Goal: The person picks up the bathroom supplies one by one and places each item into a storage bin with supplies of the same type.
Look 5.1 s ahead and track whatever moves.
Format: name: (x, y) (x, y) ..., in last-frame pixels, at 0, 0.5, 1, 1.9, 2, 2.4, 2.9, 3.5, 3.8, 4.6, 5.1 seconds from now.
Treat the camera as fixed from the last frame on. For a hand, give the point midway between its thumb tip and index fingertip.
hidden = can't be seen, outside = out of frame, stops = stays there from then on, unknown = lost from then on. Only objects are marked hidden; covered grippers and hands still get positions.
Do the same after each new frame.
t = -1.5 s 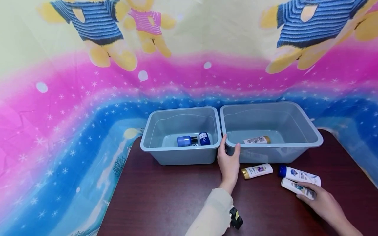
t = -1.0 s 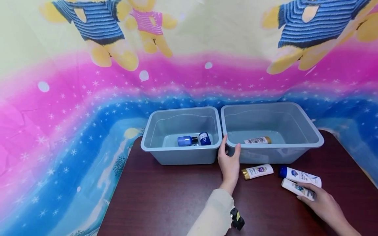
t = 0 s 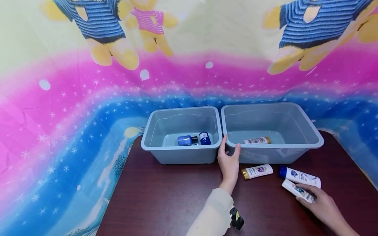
white bottle with white cap and teal label: (299, 191) (300, 189) (301, 184) (299, 179) (299, 178) (300, 175) (299, 170) (299, 160) (298, 156) (294, 146) (290, 140)
right hand: (301, 192) (302, 189) (303, 185) (299, 179) (299, 179) (301, 176) (300, 171) (300, 161) (299, 158) (294, 148) (289, 142)

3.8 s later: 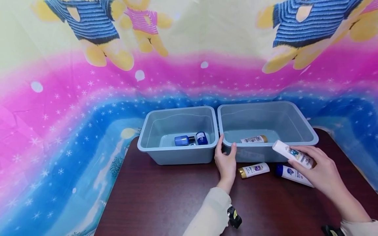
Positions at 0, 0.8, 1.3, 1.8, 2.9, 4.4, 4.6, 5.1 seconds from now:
white bottle with white cap and teal label: (293, 154) (288, 145) (285, 139) (279, 134) (265, 122) (255, 119) (255, 121) (252, 124)
right hand: (294, 156) (289, 146) (285, 140) (280, 135) (266, 124) (257, 120) (257, 121) (255, 123)

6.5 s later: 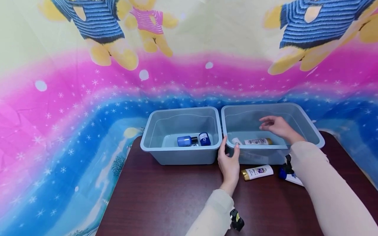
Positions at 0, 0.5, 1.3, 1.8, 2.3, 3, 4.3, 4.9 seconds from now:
right hand: (262, 124) (264, 121) (271, 121) (275, 123) (278, 130) (281, 141) (273, 161) (267, 167)

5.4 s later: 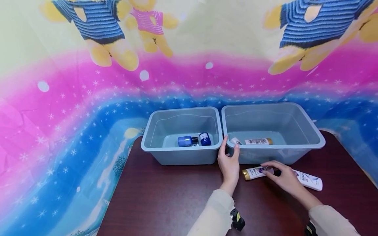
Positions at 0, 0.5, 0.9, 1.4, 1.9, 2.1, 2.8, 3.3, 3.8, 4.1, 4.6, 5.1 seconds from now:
right hand: (265, 169) (263, 170) (261, 172) (259, 173) (259, 173) (259, 172) (258, 172) (257, 173) (257, 173) (257, 174) stops

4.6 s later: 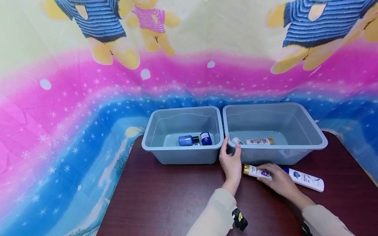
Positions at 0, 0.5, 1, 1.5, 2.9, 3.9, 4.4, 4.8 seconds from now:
white bottle with gold cap and purple label: (259, 172) (260, 172) (263, 173) (266, 171) (276, 162) (279, 154) (280, 149) (279, 146)
right hand: (260, 174) (261, 174) (263, 175) (268, 173) (278, 165) (283, 158) (283, 153) (282, 150)

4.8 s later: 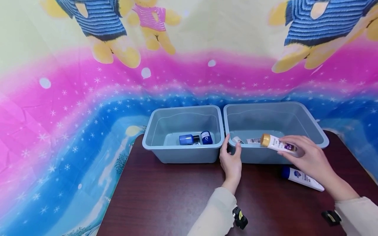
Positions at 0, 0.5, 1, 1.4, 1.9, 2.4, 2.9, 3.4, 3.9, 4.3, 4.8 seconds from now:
white bottle with gold cap and purple label: (281, 145) (280, 140) (280, 136) (279, 134) (275, 131) (275, 127) (271, 126) (268, 125) stops
right hand: (283, 149) (283, 144) (281, 139) (281, 137) (278, 133) (277, 130) (272, 128) (270, 127) stops

